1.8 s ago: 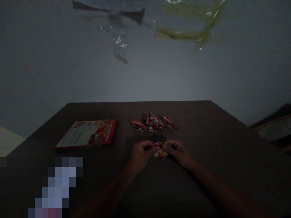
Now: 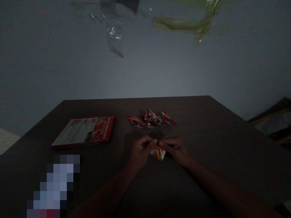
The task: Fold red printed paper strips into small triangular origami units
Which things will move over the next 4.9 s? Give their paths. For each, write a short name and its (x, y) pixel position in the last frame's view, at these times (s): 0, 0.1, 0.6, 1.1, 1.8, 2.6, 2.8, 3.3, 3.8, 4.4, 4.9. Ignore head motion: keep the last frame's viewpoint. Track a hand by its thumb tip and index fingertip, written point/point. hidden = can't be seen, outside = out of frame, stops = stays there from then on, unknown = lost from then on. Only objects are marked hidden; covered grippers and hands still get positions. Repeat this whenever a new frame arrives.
red printed folded paper boat: (158, 151) (159, 150) (159, 147) (161, 147) (162, 142) (158, 134) (156, 135) (155, 141) (155, 142) (155, 141) (157, 141)
left hand: (157, 141)/(154, 148) (156, 140)/(154, 147) (153, 138)/(152, 145) (156, 143)/(156, 144) (153, 139)/(153, 139) (144, 132)/(144, 133) (143, 132)/(143, 133) (144, 138)/(146, 136) (143, 141)/(147, 141) (149, 145)/(148, 138) (146, 144)/(149, 135)
right hand: (160, 144)/(163, 153) (161, 142)/(162, 151) (162, 139)/(161, 145) (163, 139)/(161, 141) (168, 132)/(167, 134) (172, 130)/(171, 131) (170, 131)/(170, 132) (166, 136)/(165, 136) (167, 139)/(163, 139) (166, 140)/(163, 137) (166, 143)/(162, 135)

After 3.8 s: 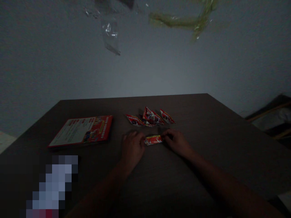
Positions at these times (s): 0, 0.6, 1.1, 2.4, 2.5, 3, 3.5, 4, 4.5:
red printed folded paper boat: (153, 140) (153, 139) (155, 139) (154, 138) (155, 138) (159, 143) (157, 143) (154, 143) (155, 147)
left hand: (141, 140)/(145, 140) (148, 143)/(146, 137) (145, 142)/(147, 134) (149, 145)/(147, 134) (150, 145)/(149, 134) (156, 148)/(161, 139) (155, 147)/(157, 135) (154, 147)/(156, 140) (157, 151)/(157, 151)
right hand: (165, 137)/(161, 137) (164, 138)/(162, 135) (164, 141)/(160, 133) (164, 137)/(165, 136) (164, 136)/(166, 136) (163, 138)/(165, 138) (163, 138)/(166, 138) (161, 148)/(159, 136) (161, 150)/(157, 146)

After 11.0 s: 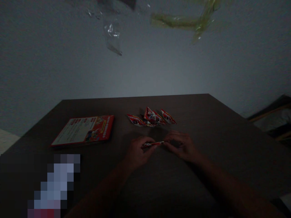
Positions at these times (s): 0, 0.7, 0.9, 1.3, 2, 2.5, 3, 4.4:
left hand: (155, 146)/(155, 143) (156, 147)/(156, 145) (154, 146)/(155, 142) (154, 145)/(154, 141) (157, 147)/(158, 145) (157, 146)/(159, 147) (158, 146)/(160, 149) (158, 148)/(158, 145)

